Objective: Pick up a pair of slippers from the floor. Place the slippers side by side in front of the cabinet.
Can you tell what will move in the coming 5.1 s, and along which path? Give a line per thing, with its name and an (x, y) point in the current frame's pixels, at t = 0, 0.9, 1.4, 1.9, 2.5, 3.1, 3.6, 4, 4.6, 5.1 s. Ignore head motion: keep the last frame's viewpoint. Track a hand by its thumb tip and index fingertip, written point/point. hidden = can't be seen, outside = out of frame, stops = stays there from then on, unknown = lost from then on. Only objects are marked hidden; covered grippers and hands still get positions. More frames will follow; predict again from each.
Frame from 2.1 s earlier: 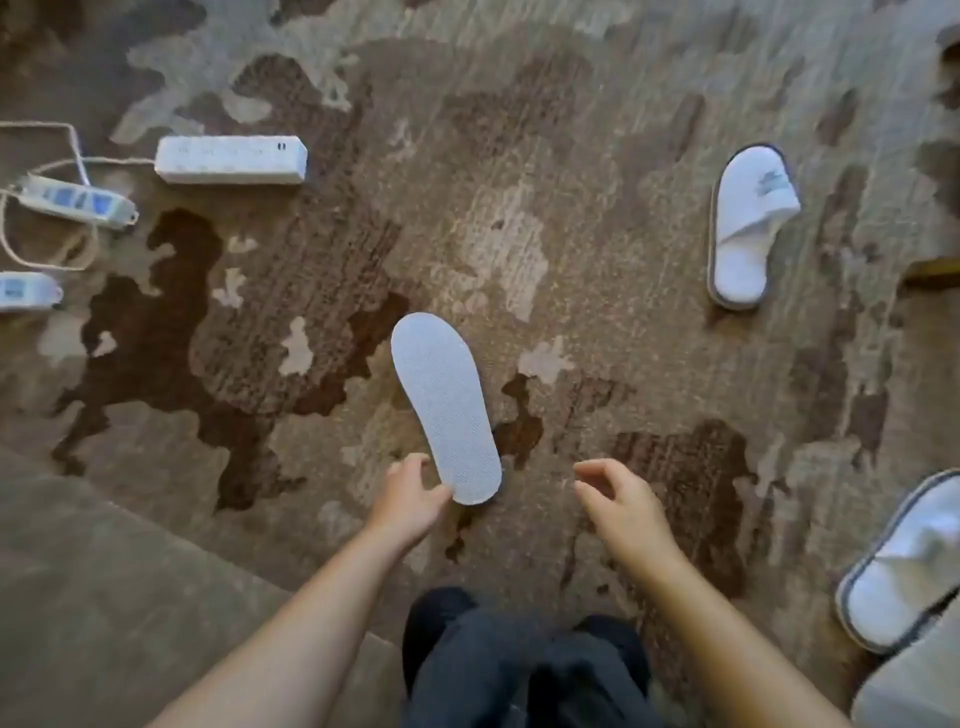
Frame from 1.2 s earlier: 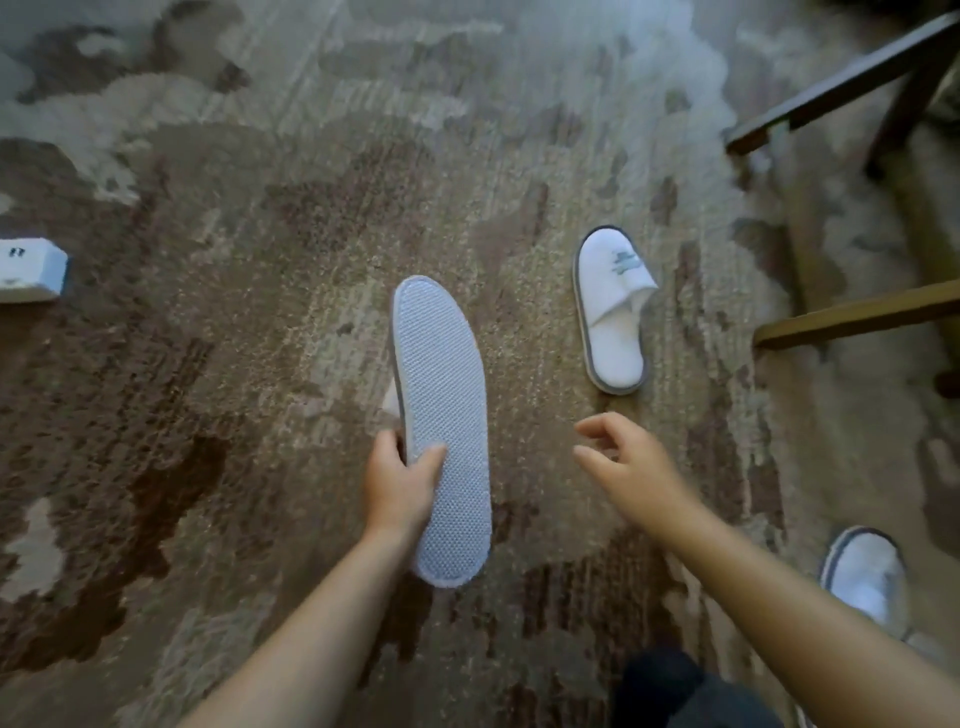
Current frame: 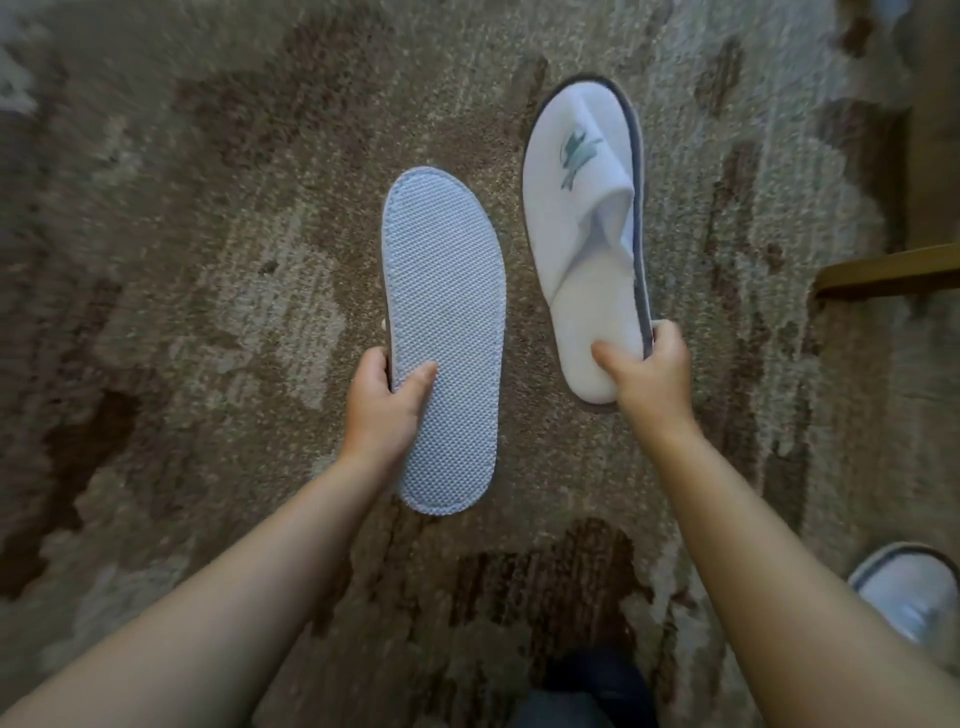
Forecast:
white slipper with green logo: (444, 339) hidden hidden hidden hidden hidden hidden hidden hidden outside
white slipper with green logo: (586, 240) hidden hidden hidden hidden hidden hidden hidden hidden outside

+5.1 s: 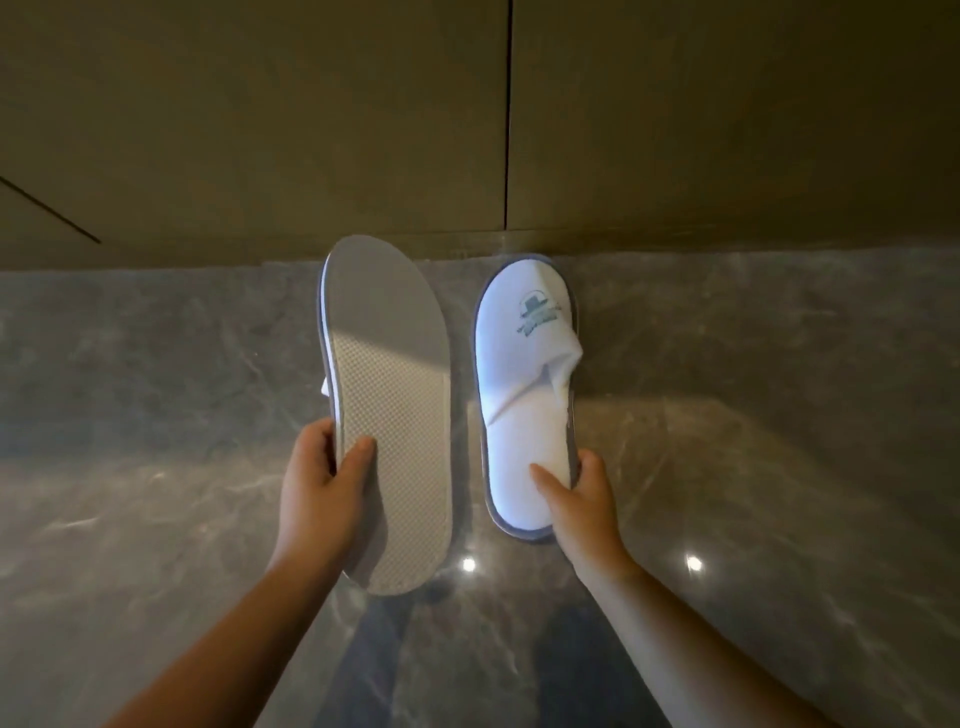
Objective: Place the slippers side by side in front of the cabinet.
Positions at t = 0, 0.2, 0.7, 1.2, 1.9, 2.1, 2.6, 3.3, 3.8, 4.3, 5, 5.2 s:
white slipper with green logo: (387, 414) (366, 431) (563, 441) (790, 452) (780, 430) (780, 430) (780, 430) (780, 430) (659, 389) (616, 399) (870, 414) (876, 416)
white slipper with green logo: (526, 396) (514, 403) (490, 364) (490, 364) (507, 385) (505, 384) (506, 380) (511, 389) stops
left hand: (364, 431)/(359, 422) (342, 451)/(338, 438) (514, 447)/(523, 440) (560, 448)/(534, 400) (570, 480)/(507, 376) (564, 495)/(522, 395) (563, 505)/(550, 412) (551, 518)/(543, 418) (552, 520)/(549, 418) (546, 518)/(541, 413) (706, 523)/(702, 422) (740, 532)/(727, 427)
right hand: (524, 460)/(553, 446) (517, 466)/(549, 449) (555, 466)/(564, 448) (750, 482)/(800, 472) (575, 526)/(604, 431) (575, 525)/(603, 430) (577, 524)/(606, 428) (653, 506)/(734, 436) (683, 474)/(691, 437) (598, 482)/(653, 435) (882, 490)/(920, 488) (816, 490)/(917, 469)

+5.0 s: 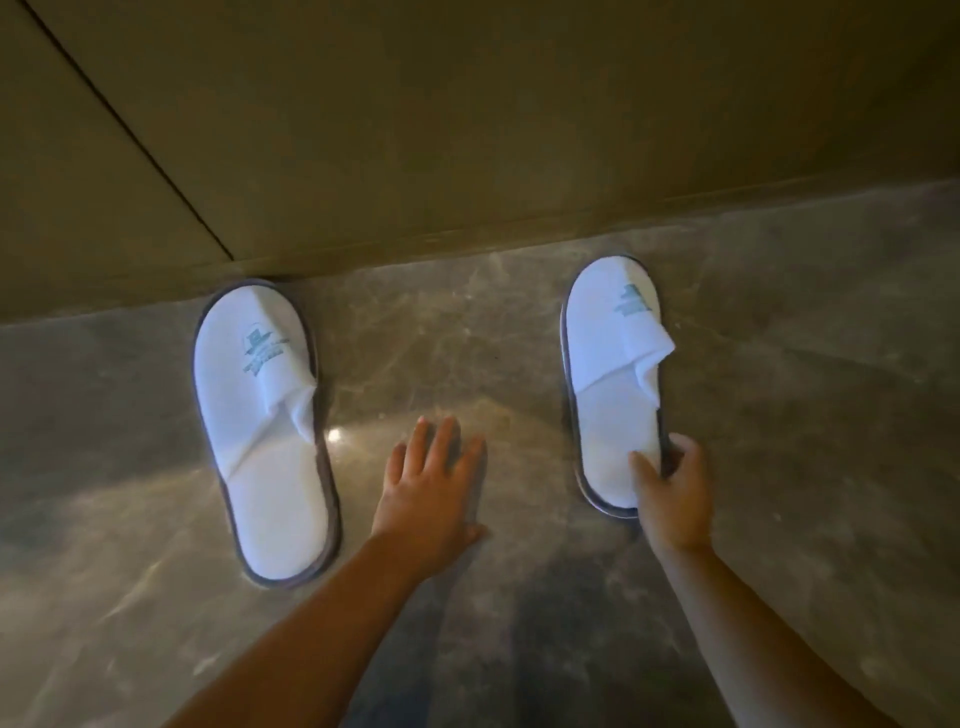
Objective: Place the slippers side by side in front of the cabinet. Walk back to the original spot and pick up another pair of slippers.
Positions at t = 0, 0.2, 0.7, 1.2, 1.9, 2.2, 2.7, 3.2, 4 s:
white slipper with green logo: (617, 384) (621, 385) (617, 346) (623, 341) hidden hidden hidden hidden hidden
left hand: (492, 521)/(477, 423) (526, 520)/(504, 421) stops
right hand: (628, 452)/(660, 441) (580, 464)/(657, 424) (607, 450)/(651, 386) (621, 439)/(660, 384) unknown

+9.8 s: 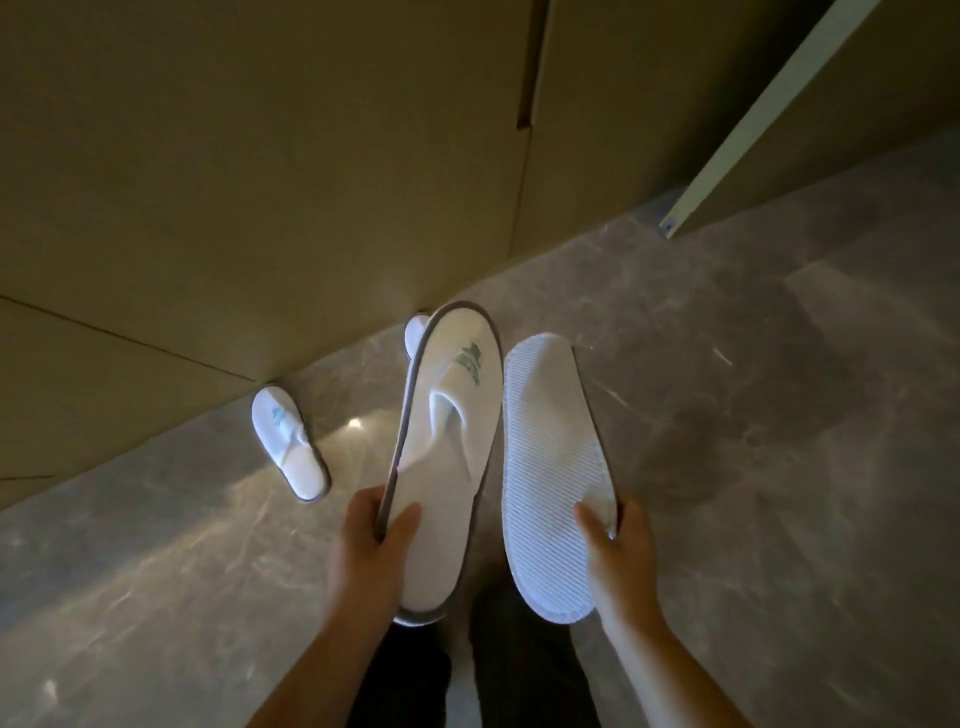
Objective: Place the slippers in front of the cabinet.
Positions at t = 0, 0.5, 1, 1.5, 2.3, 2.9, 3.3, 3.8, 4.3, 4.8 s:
white slipper with green logo: (418, 339) (418, 339) (418, 339) (418, 339) (418, 339) (418, 339) (418, 339) (418, 339) (441, 366) (409, 384)
white slipper with green logo: (444, 458) (455, 397) (458, 381) (410, 385) (363, 411) (355, 412) stops
white slipper with faint logo: (557, 477) (517, 387) (515, 366) stops
left hand: (409, 500)/(404, 501) (444, 420)/(438, 416) (447, 401)/(444, 398) (401, 423)/(387, 410) (338, 472)/(307, 447) (339, 474)/(313, 448) (338, 474)/(313, 447) (369, 452)/(347, 424) (392, 441)/(368, 413) (390, 444)/(368, 413)
right hand: (574, 500)/(586, 498) (518, 407)/(531, 394) (490, 396)/(517, 372) (420, 405)/(427, 383) (354, 459)/(374, 418) (348, 452)/(365, 417) (349, 449)/(364, 414) (381, 433)/(396, 404) (444, 416)/(464, 383) (412, 433)/(432, 402)

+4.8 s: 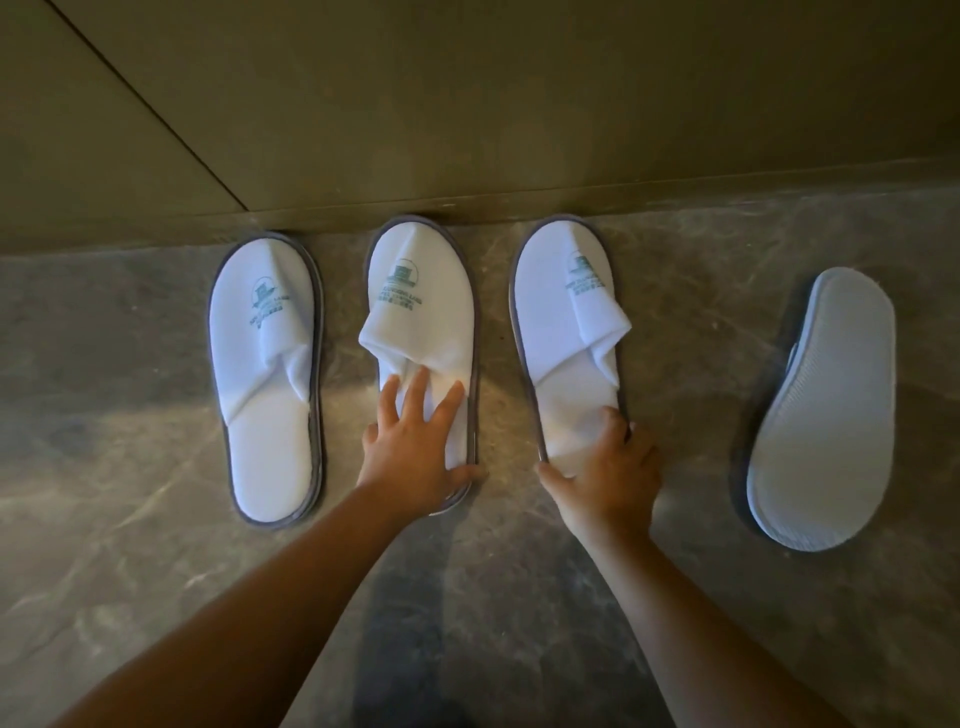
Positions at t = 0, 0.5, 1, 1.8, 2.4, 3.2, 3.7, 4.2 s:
white slipper with faint logo: (826, 410) (826, 410) (826, 410) (837, 348) (843, 444) (717, 405) (713, 352) (708, 336)
left hand: (478, 465)/(455, 377) (471, 473)/(455, 379) (513, 461)/(490, 382) (733, 442)/(727, 350) (883, 412)/(864, 418) (609, 477)/(599, 387) stops
right hand: (534, 462)/(603, 409) (537, 452)/(610, 391) (593, 452)/(660, 397) (922, 465)/(929, 439) outside (737, 439)/(817, 413) (686, 465)/(754, 403) (691, 449)/(749, 385)

